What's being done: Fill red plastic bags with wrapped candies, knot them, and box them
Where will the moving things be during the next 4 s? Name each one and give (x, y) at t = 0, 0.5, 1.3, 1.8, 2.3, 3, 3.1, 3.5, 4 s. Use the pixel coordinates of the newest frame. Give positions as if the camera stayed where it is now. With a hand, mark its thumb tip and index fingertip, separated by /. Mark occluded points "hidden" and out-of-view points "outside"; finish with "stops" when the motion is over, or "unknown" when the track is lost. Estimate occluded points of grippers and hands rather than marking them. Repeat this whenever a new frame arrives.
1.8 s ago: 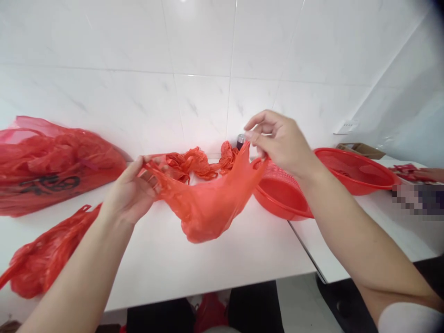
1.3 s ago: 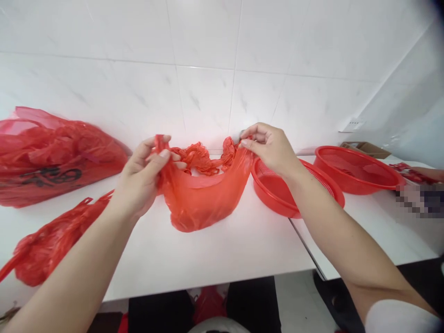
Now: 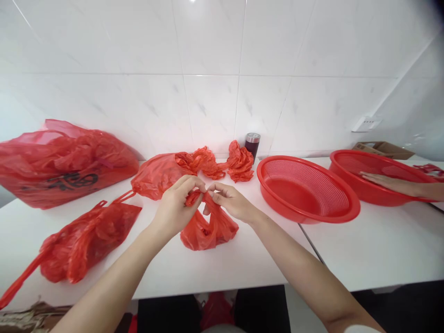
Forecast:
small red plastic bag: (208, 228) (206, 230) (211, 219) (208, 219) (201, 222) (129, 235) stops
small red plastic bag: (239, 157) (239, 157) (239, 157) (239, 157) (239, 157) (222, 210) (228, 218) (240, 230) (218, 225)
left hand: (199, 195)/(206, 194) (164, 225)/(170, 236) (190, 211)/(192, 213) (175, 214)/(176, 216) (188, 227)/(192, 220) (213, 219)/(218, 205) (214, 216)/(220, 210) (201, 217)/(211, 219) (187, 220)/(189, 219)
right hand: (208, 194)/(204, 198) (237, 206)/(242, 214) (228, 203)/(229, 205) (235, 200)/(236, 201) (245, 188)/(243, 186) (229, 224)/(223, 213) (230, 230)/(222, 223) (252, 223)/(246, 222) (264, 221)/(257, 222)

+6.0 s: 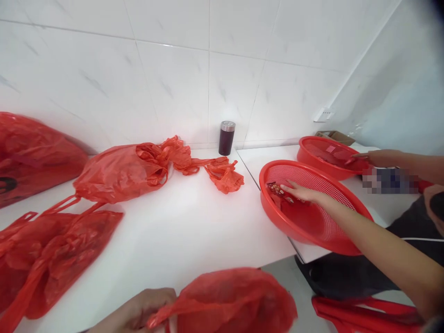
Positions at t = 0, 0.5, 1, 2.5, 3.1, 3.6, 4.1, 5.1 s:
small red plastic bag: hidden (204, 236) (205, 233) (205, 223) (199, 237) (198, 249) (197, 262) (173, 201)
red plastic colander basket: (314, 205) (309, 206) (309, 206) (309, 206) (309, 206) (291, 194) (284, 189) (284, 189)
handful of red wrapped candies: (277, 191) (275, 206) (276, 168) (198, 229) (198, 229) (198, 229) (187, 259) hidden
red wrapped candy: hidden hidden (214, 249) (214, 249) (214, 249) (214, 249) (203, 264) hidden
right hand: (280, 184)/(286, 178) (273, 217)/(262, 206) (274, 180)/(267, 173) (258, 201)/(258, 202) (232, 223)/(228, 205) (274, 235)/(255, 217) unknown

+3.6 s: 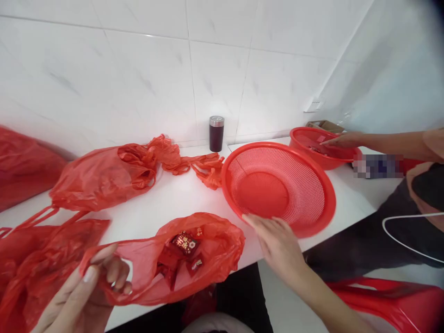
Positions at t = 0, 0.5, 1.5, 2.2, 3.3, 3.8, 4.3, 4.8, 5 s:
small red plastic bag: (187, 254) (188, 264) (92, 237) (38, 289) (80, 295) (153, 256) (161, 259) (165, 244) (171, 238)
handful of red wrapped candies: (178, 252) (178, 262) hidden hidden hidden hidden hidden hidden hidden

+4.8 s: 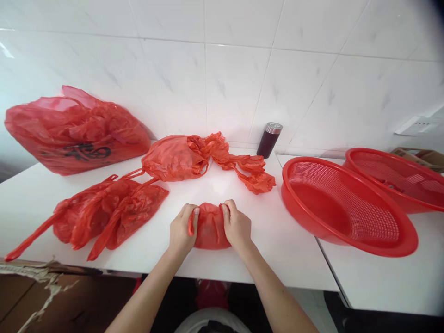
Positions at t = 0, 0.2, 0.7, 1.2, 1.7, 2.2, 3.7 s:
small red plastic bag: (211, 227) (214, 223) (216, 215) (213, 214) (205, 206) (74, 167) (74, 199)
small red plastic bag: (257, 177) (257, 177) (257, 177) (257, 177) (257, 177) (257, 177) (254, 205)
left hand: (196, 210)/(199, 215) (195, 205)/(196, 211) (200, 199)/(200, 201) (188, 193)/(188, 186) (203, 195)/(204, 194) (54, 145)/(49, 142) (219, 208)/(218, 198)
right hand: (226, 207)/(223, 210) (233, 204)/(233, 207) (239, 200)/(240, 201) (245, 196)/(242, 197) (245, 196)/(249, 193) (244, 198)/(247, 196) (257, 221)/(249, 213)

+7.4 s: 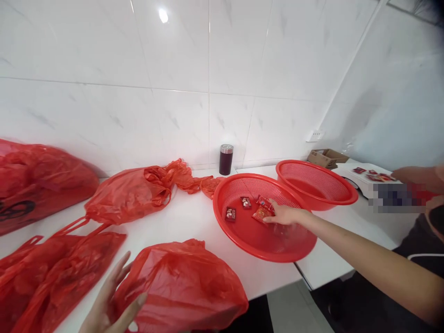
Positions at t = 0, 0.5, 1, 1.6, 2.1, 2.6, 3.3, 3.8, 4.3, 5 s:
small red plastic bag: (184, 287) (190, 292) (198, 298) (201, 291) (181, 271) (177, 279) (146, 282) (138, 275) (136, 291) (144, 268)
handful of red wrapped candies: (253, 208) (234, 207) (240, 204) (187, 274) (184, 259) (184, 259) (168, 280) hidden hidden hidden
red wrapped candy: hidden hidden hidden (259, 222) (259, 222) (253, 214) hidden hidden hidden hidden
right hand: (260, 217)/(269, 197) (223, 217)/(232, 197) (238, 212)/(235, 208) (190, 286)/(185, 273) (195, 240)/(192, 229) (256, 222)/(253, 218) (209, 249)/(203, 260) (214, 187)/(218, 188) (123, 214)/(131, 210) (161, 219)/(151, 211)

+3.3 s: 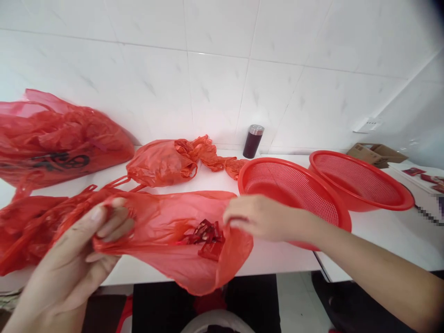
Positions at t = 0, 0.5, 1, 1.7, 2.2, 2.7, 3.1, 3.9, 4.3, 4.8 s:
small red plastic bag: (187, 236) (183, 229) (192, 241) (185, 224) (192, 230) (186, 226) (189, 226) (191, 220) (196, 220) (191, 216)
right hand: (242, 221)/(236, 229) (259, 161)/(263, 162) (185, 169)/(192, 166) (201, 185)/(191, 176) (204, 189)/(205, 201) (213, 196)/(218, 202) (207, 215)/(208, 214) (218, 214)/(214, 217) (219, 214)/(217, 217) (216, 215)/(223, 218)

